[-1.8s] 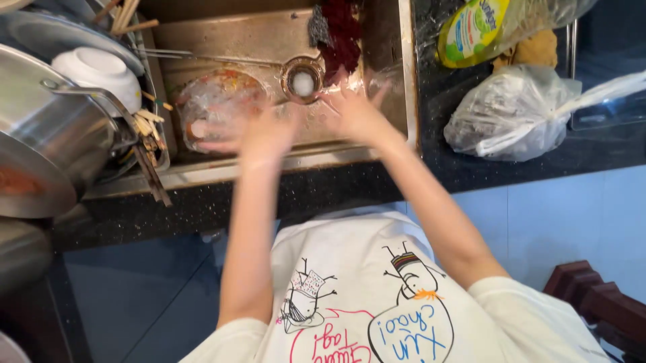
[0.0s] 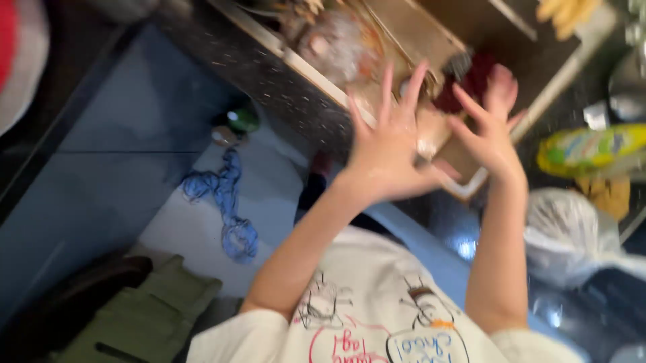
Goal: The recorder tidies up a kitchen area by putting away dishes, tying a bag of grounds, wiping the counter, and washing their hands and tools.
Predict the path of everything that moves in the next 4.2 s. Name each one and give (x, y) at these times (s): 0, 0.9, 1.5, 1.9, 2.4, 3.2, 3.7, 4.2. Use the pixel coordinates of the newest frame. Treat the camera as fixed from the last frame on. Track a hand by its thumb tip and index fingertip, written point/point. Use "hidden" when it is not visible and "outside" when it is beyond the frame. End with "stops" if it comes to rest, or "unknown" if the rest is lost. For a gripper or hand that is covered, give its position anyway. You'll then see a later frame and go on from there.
left hand: (427, 136)/(430, 90) (421, 224)/(428, 188) (553, 350)/(566, 332) outside outside (613, 341)/outside (582, 269)/(605, 236) (538, 309)/(555, 283)
right hand: (459, 118)/(462, 87) (462, 211)/(481, 187) outside outside outside outside outside outside/(620, 300)

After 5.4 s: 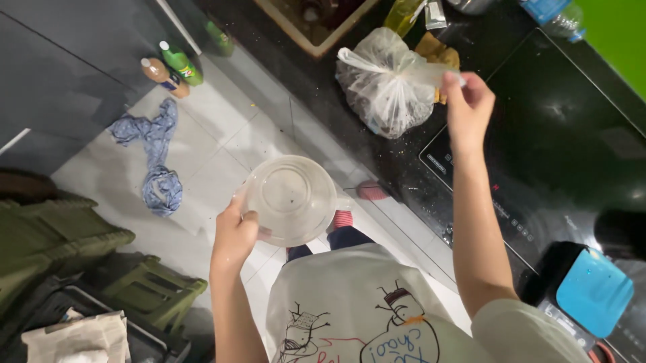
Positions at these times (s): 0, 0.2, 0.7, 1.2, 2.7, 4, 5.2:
clear plastic measuring jug: (290, 200) (285, 193) (281, 185) (287, 186) (363, 142) (418, 30) (418, 30)
tied white plastic bag of grounds: (387, 85) (381, 80) (388, 75) (384, 80) (445, 137) (457, 78) (457, 78)
left hand: (251, 216)/(257, 183) (246, 211)/(249, 178) (243, 207)/(243, 176) (248, 203)/(253, 169) (309, 136)/(327, 112) (266, 118)/(244, 92) (235, 164)/(226, 145)
right hand: (448, 77)/(447, 82) (405, 45)/(406, 39) (369, 57)/(387, 35) (401, 52)/(406, 55) (540, 94)/(523, 106) (422, 117)/(393, 91) (363, 108)/(343, 99)

